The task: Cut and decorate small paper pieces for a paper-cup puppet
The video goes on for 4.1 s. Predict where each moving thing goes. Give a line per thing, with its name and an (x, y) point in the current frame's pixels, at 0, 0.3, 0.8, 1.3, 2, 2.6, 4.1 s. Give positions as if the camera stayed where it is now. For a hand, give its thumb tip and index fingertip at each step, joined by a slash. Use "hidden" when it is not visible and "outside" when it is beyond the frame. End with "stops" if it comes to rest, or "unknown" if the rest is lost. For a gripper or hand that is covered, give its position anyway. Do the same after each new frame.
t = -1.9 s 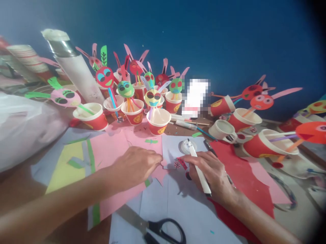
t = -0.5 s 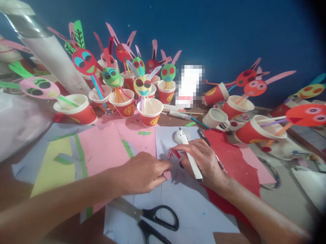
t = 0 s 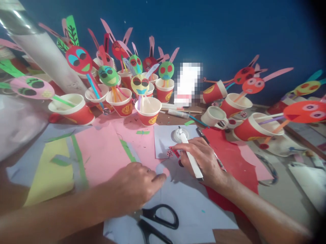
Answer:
white marker pen: (191, 155) (207, 154) (191, 195) (187, 193) (203, 178) (193, 178) (197, 181)
right hand: (183, 154)/(175, 150) (190, 148)/(183, 138) (177, 189)/(171, 181) (174, 185)/(168, 178) (187, 174)/(183, 169) (180, 173)/(180, 174) (184, 175)/(184, 180)

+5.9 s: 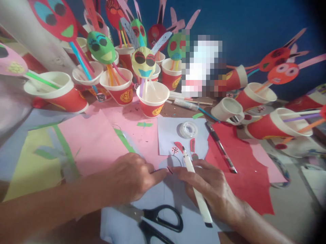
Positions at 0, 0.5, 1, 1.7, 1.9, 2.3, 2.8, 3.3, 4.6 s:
white marker pen: (197, 188) (214, 182) (208, 182) (206, 180) (207, 177) (208, 176) (213, 168) (207, 176) (211, 175)
right hand: (189, 179)/(177, 177) (197, 179)/(191, 176) (190, 177)/(187, 178) (191, 174)/(187, 177) (191, 172)/(188, 174) (191, 170)/(188, 172) (198, 164)/(193, 160) (193, 171)/(189, 164) (193, 169)/(192, 162)

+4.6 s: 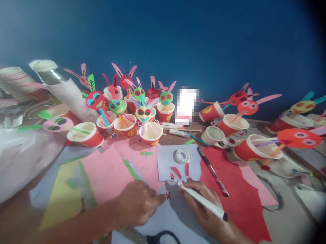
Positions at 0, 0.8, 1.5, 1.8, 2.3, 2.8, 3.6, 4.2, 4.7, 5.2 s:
white marker pen: (199, 198) (201, 201) (199, 204) stops
right hand: (186, 192)/(184, 187) (184, 197)/(186, 201) (182, 197)/(184, 202) stops

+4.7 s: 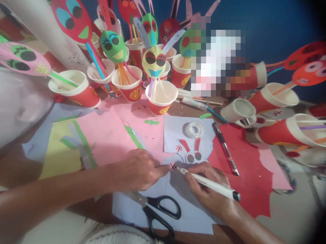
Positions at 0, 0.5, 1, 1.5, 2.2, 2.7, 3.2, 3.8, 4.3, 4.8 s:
right hand: (189, 170)/(190, 176) (191, 172)/(192, 178) (194, 171)/(192, 167) (190, 169)/(190, 172) stops

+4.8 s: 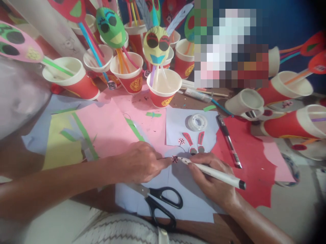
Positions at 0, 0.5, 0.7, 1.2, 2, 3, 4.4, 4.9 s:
white marker pen: (212, 172) (216, 176) (220, 185) (215, 185) (210, 183) (210, 183) (209, 181) (216, 177)
right hand: (191, 161)/(192, 165) (198, 165)/(191, 161) (204, 179)/(190, 168) (197, 174)/(196, 177) (192, 171)/(193, 176) (192, 171)/(193, 176) (193, 170)/(192, 176) (196, 168)/(196, 167)

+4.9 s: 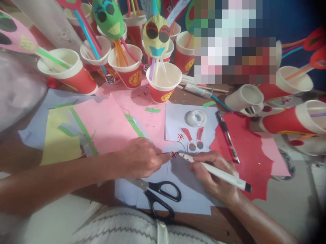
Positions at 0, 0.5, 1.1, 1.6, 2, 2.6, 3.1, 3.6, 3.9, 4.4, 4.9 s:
white marker pen: (214, 171) (204, 171) (198, 170) (215, 177) (210, 170) (207, 170) stops
left hand: (161, 158)/(171, 155) (160, 158)/(169, 155) (158, 164)/(170, 161) stops
right hand: (195, 162)/(195, 162) (191, 162)/(182, 157) (187, 163)/(180, 158) (198, 172)/(188, 155) (195, 163)/(195, 161) (190, 163)/(191, 165) stops

